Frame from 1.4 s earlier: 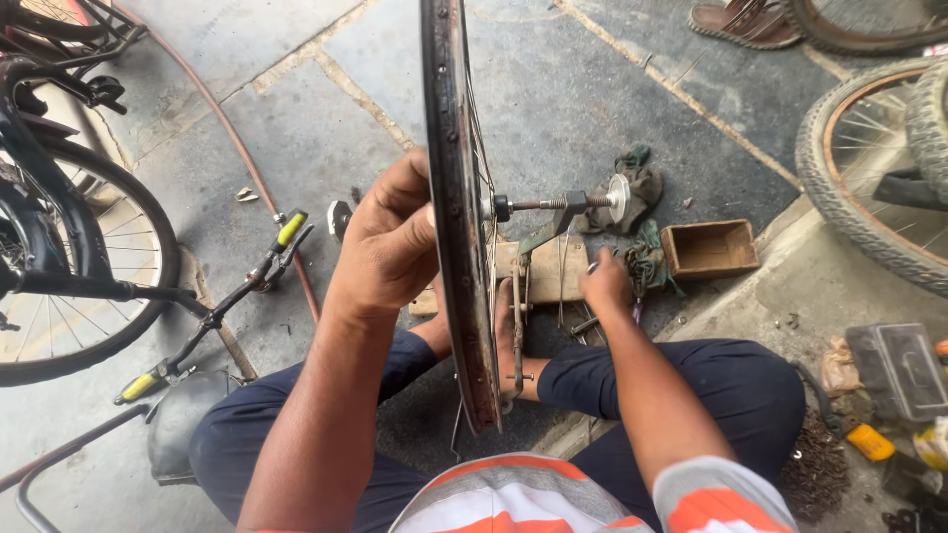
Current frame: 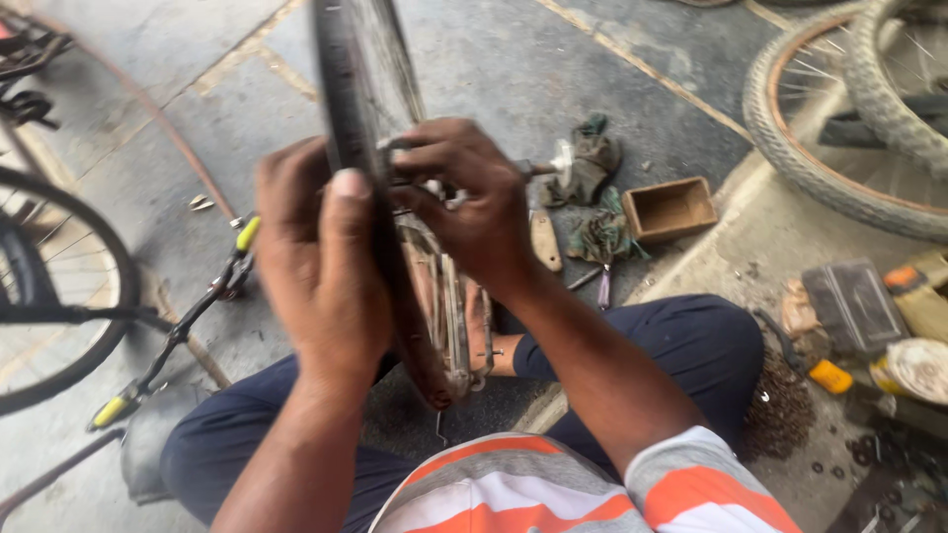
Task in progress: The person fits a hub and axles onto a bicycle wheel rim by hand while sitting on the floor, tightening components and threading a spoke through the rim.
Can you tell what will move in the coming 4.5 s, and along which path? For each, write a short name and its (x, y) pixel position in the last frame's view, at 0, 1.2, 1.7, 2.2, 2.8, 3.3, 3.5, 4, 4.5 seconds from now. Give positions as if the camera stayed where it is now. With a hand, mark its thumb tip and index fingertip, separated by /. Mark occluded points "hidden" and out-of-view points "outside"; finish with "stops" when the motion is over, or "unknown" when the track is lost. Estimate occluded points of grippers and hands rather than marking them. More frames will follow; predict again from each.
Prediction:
rusty spoked bicycle wheel without tyre: (393, 192) (372, 185) (369, 187) (370, 199) (376, 201) (360, 198) (368, 192) (344, 201) (360, 185)
left hand: (349, 177)/(359, 155) (350, 179)/(328, 143) (350, 194)/(300, 129) (344, 199)/(287, 128) (348, 207)/(298, 136) (342, 199)/(288, 123) (348, 186)/(291, 112) (339, 179)/(278, 118) (354, 200)/(280, 142)
right hand: (387, 186)/(397, 167) (396, 169)/(385, 145) (329, 185)/(311, 124) (333, 174)/(362, 153) (330, 175)/(322, 140) (352, 184)/(365, 136) (335, 125)/(368, 116) (349, 136)/(359, 107) (388, 180)/(341, 126)

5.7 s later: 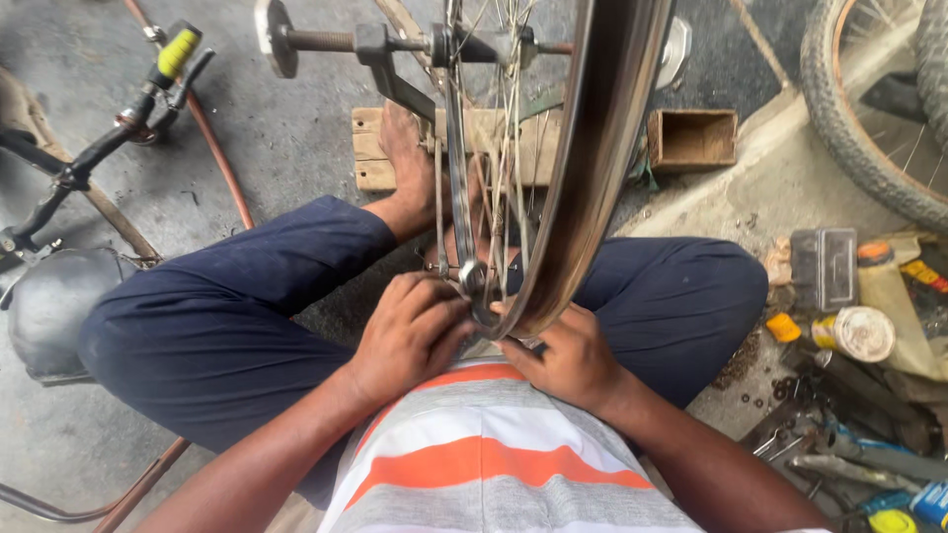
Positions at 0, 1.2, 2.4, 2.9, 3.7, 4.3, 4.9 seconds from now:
rusty spoked bicycle wheel without tyre: (533, 89) (515, 98) (522, 103) (405, 94) (402, 93) (410, 93) (410, 90)
small round metal spoke key: (472, 274) (458, 269) (467, 273) (488, 225) (466, 258) stops
left hand: (470, 329)/(466, 300) (462, 341)/(461, 312) (465, 343)/(466, 314) (444, 342)/(449, 293) (444, 326)/(448, 288) (444, 328)/(445, 292) (436, 328)/(447, 291)
right hand: (500, 342)/(501, 310) (449, 273)/(446, 228) (477, 288)/(453, 267) (482, 237)/(482, 200) (465, 277)/(470, 251) (460, 275)/(465, 253) (467, 272)/(465, 250)

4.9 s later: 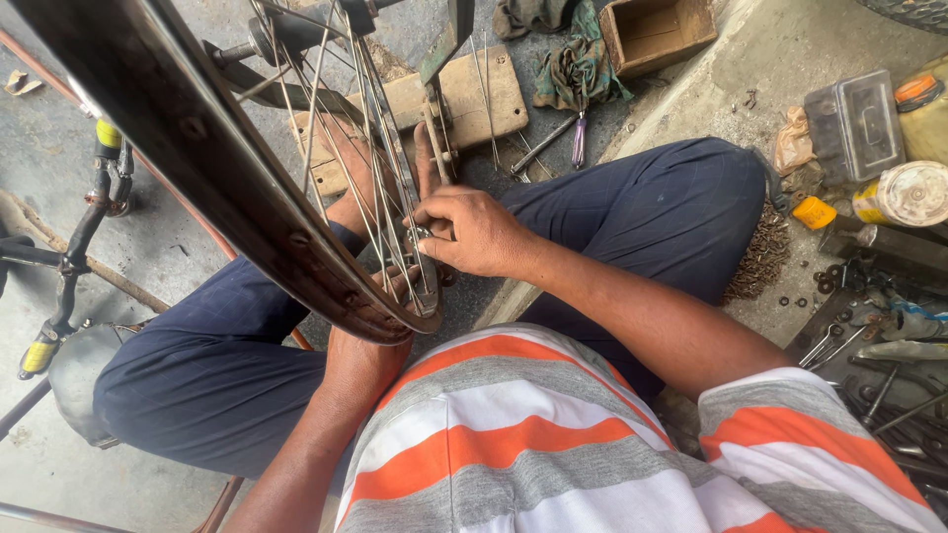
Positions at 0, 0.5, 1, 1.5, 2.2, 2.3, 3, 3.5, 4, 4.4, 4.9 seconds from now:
rusty spoked bicycle wheel without tyre: (296, 74) (298, 74) (299, 76) (294, 77) (288, 76) (279, 77) (276, 67) (289, 58) (284, 45) (284, 54) (285, 57)
small round metal spoke key: (419, 232) (423, 241) (422, 233) (408, 253) (422, 249) (424, 252) (425, 220) hidden hidden hidden hidden
thin metal spoke: hidden hidden hidden hidden hidden hidden hidden hidden (448, 97) outside (539, 22)
left hand: (413, 310)/(413, 271) (414, 310)/(415, 272) (414, 313)/(414, 274) (416, 313)/(417, 279) (413, 306)/(408, 282) (403, 289)/(419, 278) (410, 281)/(430, 273) (362, 250)/(389, 247) (401, 244)/(416, 242) (379, 239)/(385, 239) (302, 174)/(305, 164)
right hand: (429, 246)/(422, 222) (425, 240)/(420, 220) (423, 242)/(427, 231) (414, 250)/(390, 233) (426, 244)/(427, 236) (427, 246)/(432, 238) (428, 206)/(430, 200) (386, 208)/(402, 215) (386, 153)/(394, 60) outside (443, 34)/(420, 59)

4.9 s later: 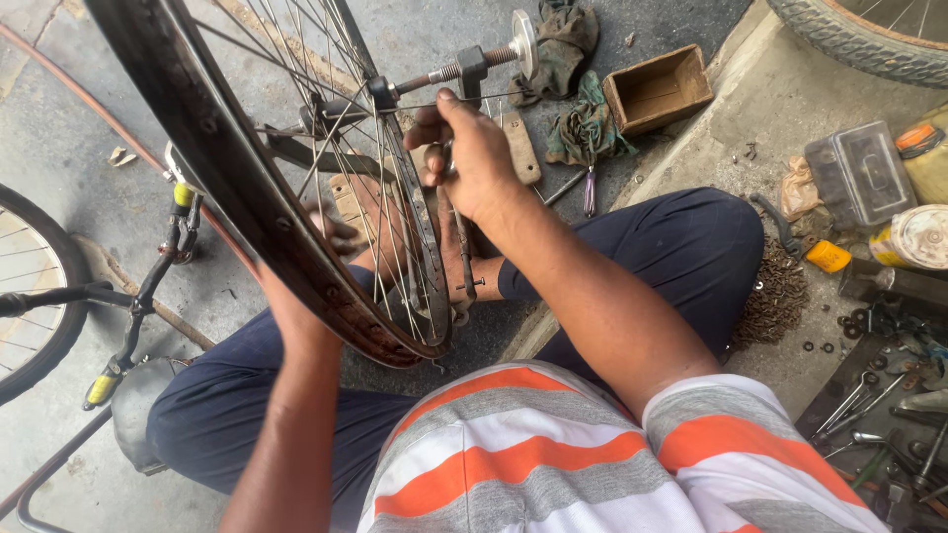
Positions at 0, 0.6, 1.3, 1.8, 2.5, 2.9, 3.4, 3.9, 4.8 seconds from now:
rusty spoked bicycle wheel without tyre: (311, 126) (317, 116) (317, 123) (314, 123) (319, 115) (318, 95) (318, 95) (317, 96) (307, 103)
thin metal spoke: (456, 101) (440, 92) (500, 135) (493, 155) stops
thin metal spoke: hidden hidden (494, 139) (499, 136) (577, 80) (533, 101) (464, 135) (369, 181) (341, 121)
left hand: (323, 218)/(328, 209) (287, 117)/(282, 112) (279, 300)/(293, 290) (288, 232)/(301, 227) (301, 224)/(309, 221) (26, 182)/(3, 171) outside (218, 209)/(242, 195) (303, 147)/(302, 146)
right hand: (445, 99)/(425, 120) (402, 116)/(398, 157) (504, 189)/(522, 182) (507, 188)/(513, 184) (546, 124)/(544, 123) outside (455, 39)/(463, 46) (406, 221)/(396, 214) (411, 136)/(403, 116)

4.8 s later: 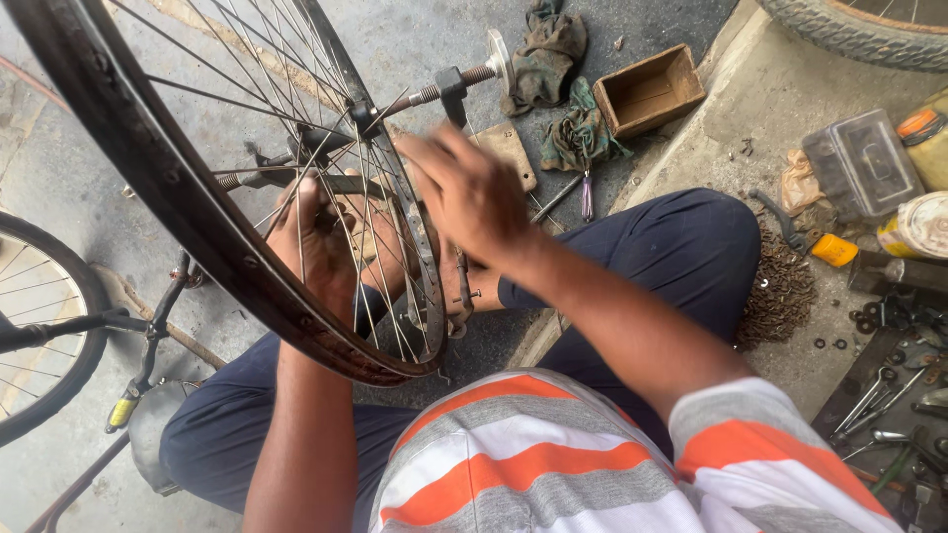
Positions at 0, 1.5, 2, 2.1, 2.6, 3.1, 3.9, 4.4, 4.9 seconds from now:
rusty spoked bicycle wheel without tyre: (304, 148) (301, 141) (315, 148) (315, 148) (307, 160) (310, 160) (308, 171) (311, 169) (303, 174)
thin metal spoke: (344, 152) (326, 161) (378, 206) (383, 206) (388, 215) (392, 212) (397, 223) stops
left hand: (307, 181)/(307, 180) (320, 184)/(318, 181) (379, 232)/(368, 212) (386, 241)/(364, 218) (397, 240)/(372, 218) (398, 232)/(378, 222) (377, 248)/(377, 248) (447, 364)/(432, 336) (438, 348)/(437, 319)
right hand: (410, 166)/(402, 147) outside/(568, 22) (442, 305)/(445, 309) (428, 275)/(430, 282) (409, 271)/(408, 273) (408, 253)/(400, 260) (418, 280)/(427, 283) (420, 289)/(428, 304) (414, 284)/(424, 298)

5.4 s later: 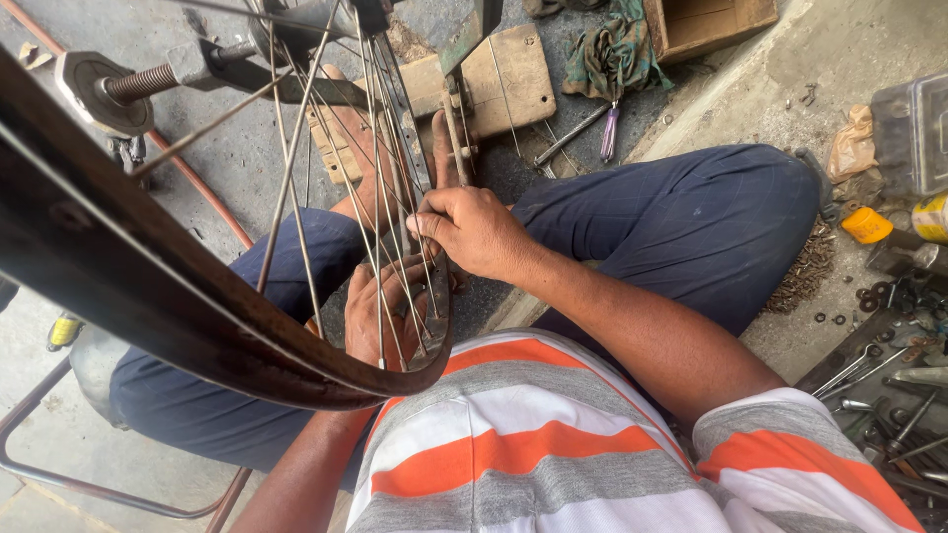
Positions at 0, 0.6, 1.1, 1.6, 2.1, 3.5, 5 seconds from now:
rusty spoked bicycle wheel without tyre: (274, 81) (268, 81) (301, 40) (290, 13) (346, 21) (188, 94) (227, 66)
left hand: (428, 295)/(430, 267) (426, 297)/(428, 272) (440, 299)/(456, 270) (450, 302)/(462, 273) (445, 350)/(447, 304) (251, 87)/outside outside
right hand: (413, 220)/(422, 234) (415, 239)/(423, 238) (776, 77)/(782, 74) (764, 109)/(767, 98) (850, 30)/(861, 21) outside outside

